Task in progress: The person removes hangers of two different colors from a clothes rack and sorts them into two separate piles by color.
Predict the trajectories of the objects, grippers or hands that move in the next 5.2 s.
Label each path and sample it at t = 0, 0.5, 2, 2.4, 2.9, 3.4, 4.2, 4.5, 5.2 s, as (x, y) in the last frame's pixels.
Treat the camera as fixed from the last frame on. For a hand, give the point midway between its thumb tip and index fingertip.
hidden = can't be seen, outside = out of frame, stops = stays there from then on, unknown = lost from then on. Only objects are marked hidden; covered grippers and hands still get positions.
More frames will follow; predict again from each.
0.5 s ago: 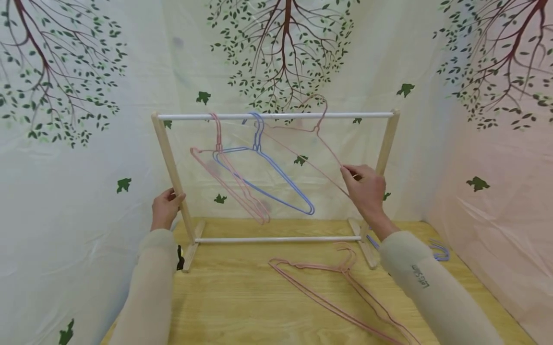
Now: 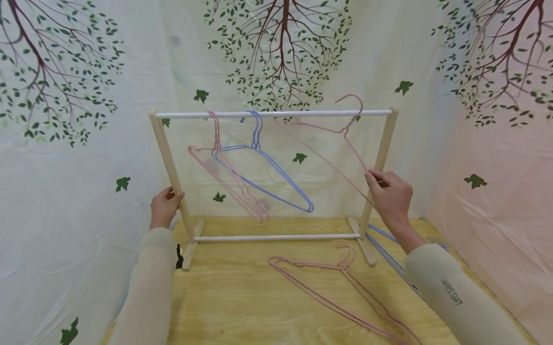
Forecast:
pink wire hanger: (340, 161) (356, 178) (360, 266) (350, 285) (348, 291) stops
right hand: (367, 173) (385, 195) (384, 275) (374, 289) (372, 294) (374, 286) (357, 225) (346, 204) (308, 176)

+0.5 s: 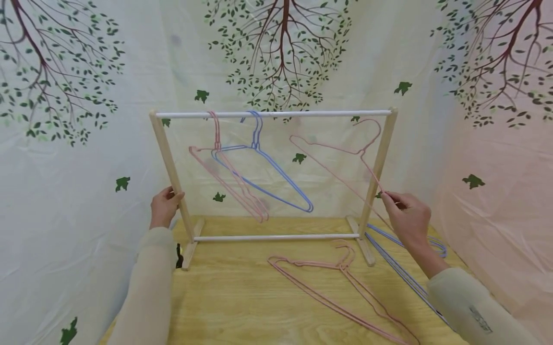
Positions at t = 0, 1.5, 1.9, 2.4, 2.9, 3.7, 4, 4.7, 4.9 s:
pink wire hanger: (355, 178) (361, 266) (351, 284) (349, 291) stops
right hand: (384, 195) (383, 275) (373, 288) (372, 294) (373, 285) (357, 225) (345, 204) (308, 176) (299, 176)

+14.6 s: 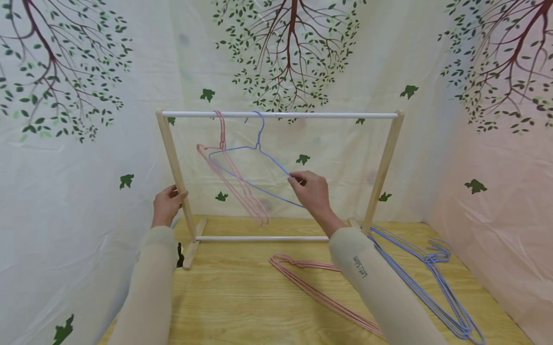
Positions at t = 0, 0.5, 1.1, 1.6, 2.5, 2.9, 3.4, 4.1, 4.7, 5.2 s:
blue wire hanger: (262, 173) (268, 168) (294, 167) (328, 173) (375, 188) (402, 186) (436, 175) (462, 188) (430, 224) (409, 246)
right hand: (290, 176) (295, 173) (324, 177) (359, 190) (411, 216) (435, 218) (466, 211) (491, 223) (460, 244) (439, 262)

